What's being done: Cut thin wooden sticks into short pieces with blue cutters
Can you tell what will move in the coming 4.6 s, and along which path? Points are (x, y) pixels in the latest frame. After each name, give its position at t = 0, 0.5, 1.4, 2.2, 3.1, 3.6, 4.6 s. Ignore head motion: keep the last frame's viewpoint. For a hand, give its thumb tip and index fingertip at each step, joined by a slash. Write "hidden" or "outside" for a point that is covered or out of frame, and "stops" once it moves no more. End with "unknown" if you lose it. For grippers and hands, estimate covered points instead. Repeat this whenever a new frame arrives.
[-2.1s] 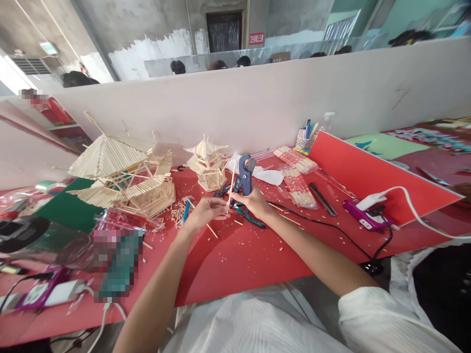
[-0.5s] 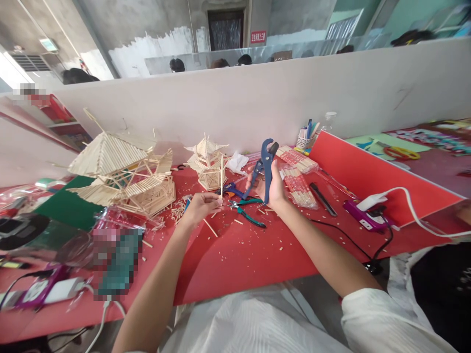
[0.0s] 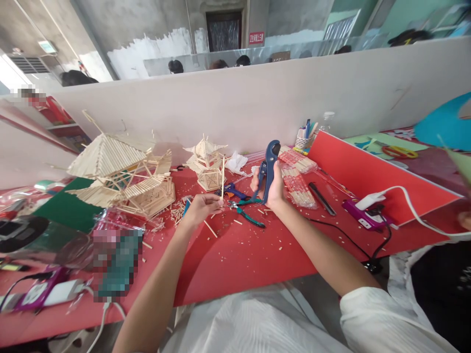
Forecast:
blue cutters: (269, 170) (265, 171) (257, 175) (258, 173) (258, 169) (247, 173) (232, 197)
right hand: (282, 160)/(258, 174) (275, 162)/(253, 178) (269, 163)/(251, 171) (262, 166)/(251, 169) (265, 163)/(246, 168) (252, 175)/(240, 177) (240, 203)/(233, 197)

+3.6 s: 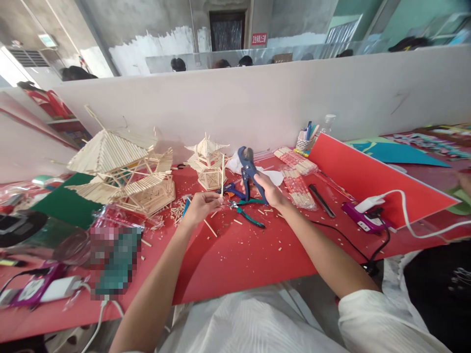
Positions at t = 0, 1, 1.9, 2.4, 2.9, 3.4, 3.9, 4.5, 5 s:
blue cutters: (249, 173) (233, 197) (232, 198) (231, 198) (230, 199) (230, 198) (228, 198) (230, 196) (227, 188)
thin wooden stick: (223, 177) (223, 180) (226, 181) (226, 181) (226, 182) (226, 182) (224, 181) (226, 180) (226, 167)
left hand: (226, 200)/(222, 200) (227, 202)/(220, 202) (226, 201)/(215, 194) (226, 201)/(215, 194) (224, 201)/(215, 193) (225, 202)/(215, 193) (223, 203)/(214, 195) (219, 204)/(215, 199) (210, 213)/(211, 212)
right hand: (254, 174)/(241, 176) (241, 203)/(233, 196) (239, 203)/(233, 200) (238, 204)/(233, 200) (235, 203)/(237, 203) (234, 203)/(238, 206) (232, 206)/(237, 204) (234, 202)/(239, 201) (230, 194)/(232, 192)

